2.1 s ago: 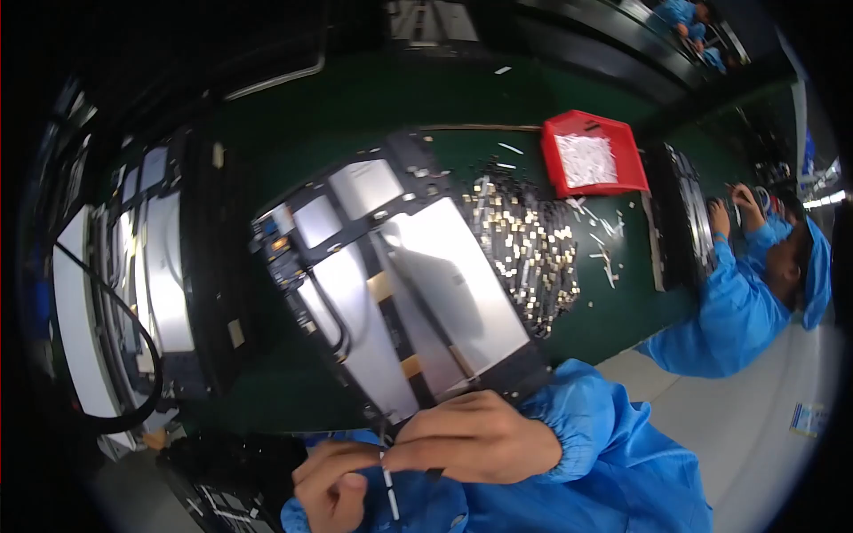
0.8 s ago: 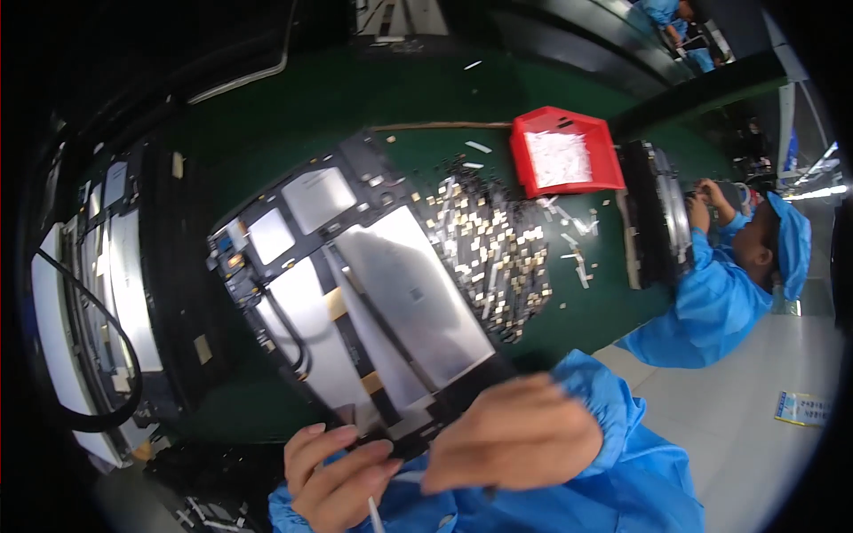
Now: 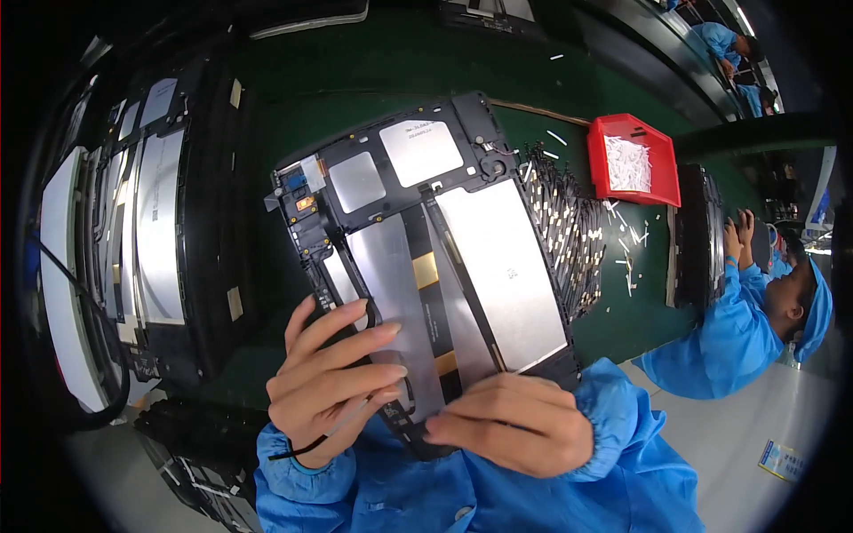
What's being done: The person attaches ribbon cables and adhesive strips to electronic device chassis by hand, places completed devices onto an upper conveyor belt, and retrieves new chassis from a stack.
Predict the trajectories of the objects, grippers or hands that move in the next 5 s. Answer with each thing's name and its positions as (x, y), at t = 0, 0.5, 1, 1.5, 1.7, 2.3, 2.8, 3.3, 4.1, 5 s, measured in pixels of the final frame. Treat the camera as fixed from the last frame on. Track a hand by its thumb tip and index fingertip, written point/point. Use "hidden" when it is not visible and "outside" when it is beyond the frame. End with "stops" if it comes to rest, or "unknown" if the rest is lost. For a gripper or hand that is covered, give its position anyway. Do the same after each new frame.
black and silver tablet chassis: (426, 266) (430, 269) (428, 272) (429, 269) (426, 272) (429, 272) (429, 272) (429, 272) (443, 277) outside
thin black ribbon cable: (333, 429) (348, 392) (412, 357) (414, 353) (408, 314) (402, 320) (402, 320) (402, 320) (395, 313) hidden
left hand: (407, 396)/(395, 370) (400, 377)/(399, 362) (412, 342)/(412, 330) (414, 339)/(415, 327) (414, 340)/(403, 305) (391, 436)/(387, 306) (348, 367)/(323, 351) (465, 464)/(429, 406) (384, 442)/(332, 353) (356, 351)/(341, 318)
right hand: (460, 443)/(437, 421) (453, 425)/(434, 405) (455, 426)/(434, 405) (458, 426)/(433, 405) (455, 425)/(431, 405) (439, 458)/(419, 413) (435, 456)/(436, 377) (580, 351)/(601, 308) (535, 338)/(540, 276) outside

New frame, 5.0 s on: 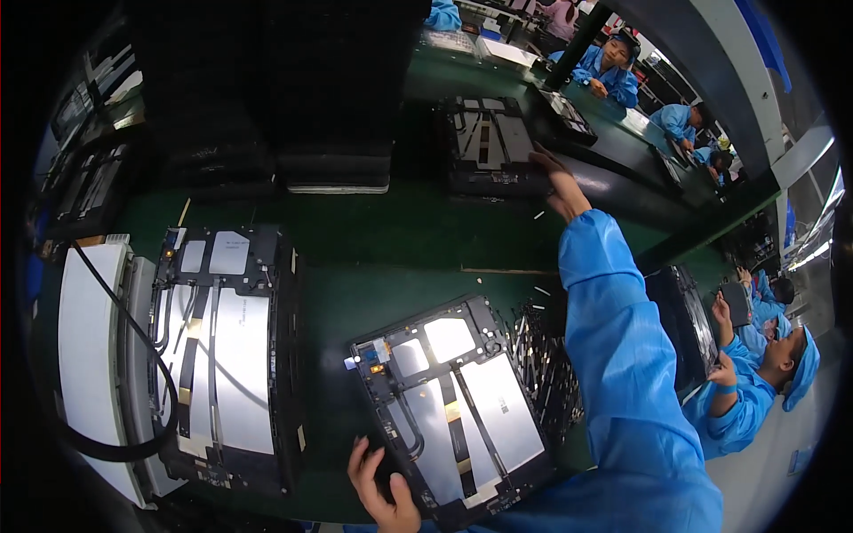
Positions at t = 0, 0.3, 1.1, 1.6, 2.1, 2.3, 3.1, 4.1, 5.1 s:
black and silver tablet chassis: (490, 140) (481, 146) (494, 158) stops
thin black ribbon cable: hidden hidden hidden (583, 385) (564, 470) (559, 485) (498, 449) (434, 444) (435, 504)
left hand: (395, 472)/(380, 447) (393, 471)/(379, 448) (373, 473)/(361, 447) (375, 497)/(363, 472) outside/(427, 510) outside/(428, 516) (420, 504)/(409, 494) (402, 493)/(396, 484) (426, 502)/(405, 498)
right hand: (534, 152)/(531, 143) (515, 156)/(524, 149) (534, 412)/(543, 408) (576, 404)/(574, 396) (555, 463)/(549, 452) (518, 492)/(516, 478) (458, 506)/(460, 494) (454, 505)/(453, 493) (451, 507)/(449, 491)

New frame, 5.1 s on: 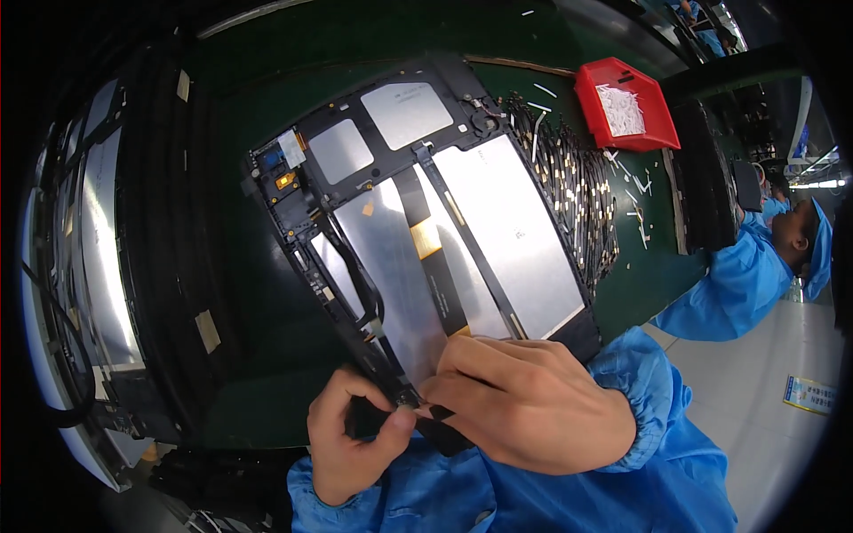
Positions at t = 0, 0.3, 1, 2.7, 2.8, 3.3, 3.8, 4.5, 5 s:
thin black ribbon cable: (424, 410) (415, 498) (432, 430) (405, 368) (417, 351) (411, 332) (413, 335) (402, 279) (406, 297)
left hand: (411, 408)/(381, 404) (400, 413)/(386, 401) (433, 460)/(405, 447) (408, 344)/(388, 331) (419, 323)/(405, 311) (410, 303)/(405, 298) (414, 306)/(405, 298) (428, 430)/(404, 337) (382, 350)/(391, 263)
right hand: (447, 414)/(441, 390) (442, 462)/(416, 436) (468, 464)/(435, 451) (477, 413)/(449, 394) (477, 414)/(448, 393) (479, 420)/(446, 399) (474, 420)/(451, 400) (477, 421)/(454, 399) (462, 482)/(440, 400)

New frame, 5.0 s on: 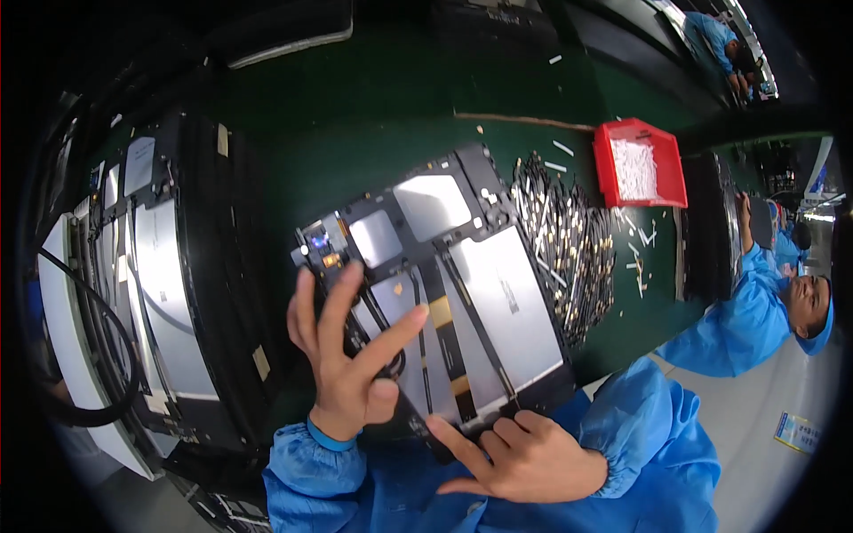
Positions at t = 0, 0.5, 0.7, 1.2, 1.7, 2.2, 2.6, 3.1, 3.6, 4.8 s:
black and silver tablet chassis: (437, 300) (452, 315) (444, 307) (542, 24) outside stops
thin black ribbon cable: (422, 349) (422, 345) (405, 346) (479, 41) hidden hidden hidden hidden hidden hidden
thin black ribbon cable: hidden hidden hidden hidden hidden hidden hidden hidden (563, 203) (517, 384)
left hand: (402, 392)/(412, 315) (377, 351)/(301, 290) (358, 369)/(333, 312) (320, 397)/(309, 317) (345, 393)/(340, 315) (351, 363)/(349, 307) (358, 329)/(345, 284) (360, 305)/(340, 271) (359, 307)/(336, 276) (545, 427)/(535, 426)
right hand: (452, 485)/(441, 422) (549, 338)/(578, 283) (538, 349)/(548, 303) (646, 63)/(619, 31) outside (562, 146)/(556, 124) (552, 280)/(566, 264) (550, 240)/(557, 237) (579, 210)/(575, 202) (570, 392)/(553, 390)

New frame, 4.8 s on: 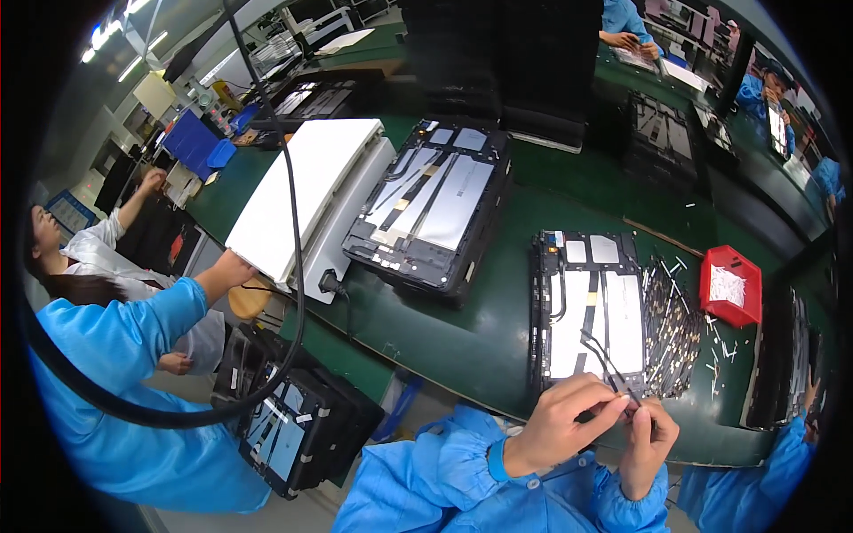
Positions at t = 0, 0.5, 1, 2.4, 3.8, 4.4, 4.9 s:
thin black ribbon cable: (610, 370) (559, 369) (598, 409) (575, 327) (542, 376) (537, 390) (561, 388)
left hand: (619, 400)/(613, 397) (575, 397)/(567, 401) (508, 388)/(516, 382) (523, 376)/(515, 367) (527, 381)/(520, 366) (527, 389)/(531, 380) (550, 402)/(560, 388)
right hand: (640, 408)/(627, 409) (618, 410)/(624, 390) (580, 420)/(583, 413) (555, 377)/(563, 367) (554, 389)/(557, 370) (552, 382)/(563, 368) (564, 390)/(568, 373)

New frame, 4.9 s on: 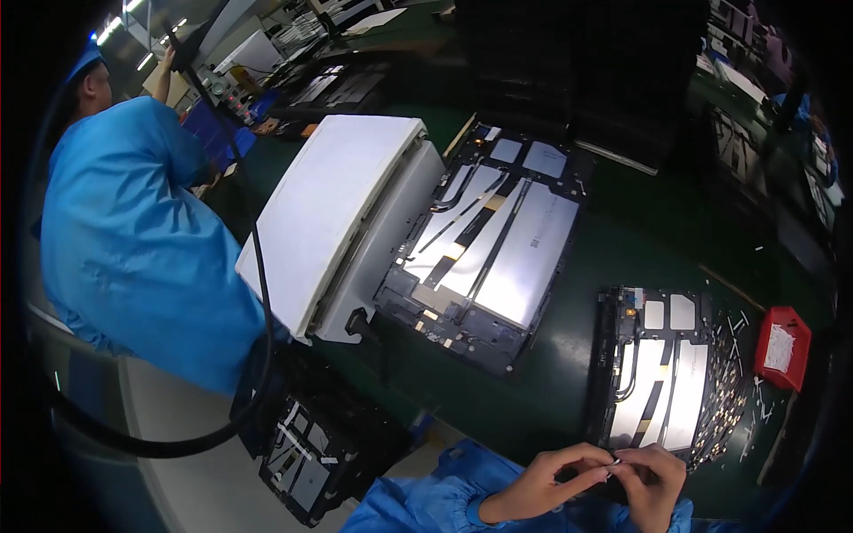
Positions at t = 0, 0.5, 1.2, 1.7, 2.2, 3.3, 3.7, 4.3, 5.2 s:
black and silver tablet chassis: (656, 380) (656, 380) (656, 380) (652, 375) (649, 377) (649, 376) (649, 376) (649, 376) (742, 340)
thin black ribbon cable: (613, 464) (606, 446) (595, 416) (594, 414) (632, 411) (640, 386) (649, 380) (649, 380) (748, 320)
left hand: (599, 477)/(611, 461) (591, 469)/(596, 461) (609, 425)/(602, 412) (614, 431)/(608, 415) (629, 405)/(634, 398) (601, 474)/(610, 408) (625, 440)/(628, 386) (627, 415)/(645, 378) (596, 341)/(587, 279)
right hand: (616, 469)/(625, 455) (745, 447)/(745, 439) (613, 474)/(620, 459) (607, 473)/(611, 451) (608, 476)/(610, 453) (606, 474)/(609, 458) (600, 470)/(627, 427) (612, 486)/(645, 433) (798, 367)/(797, 330)

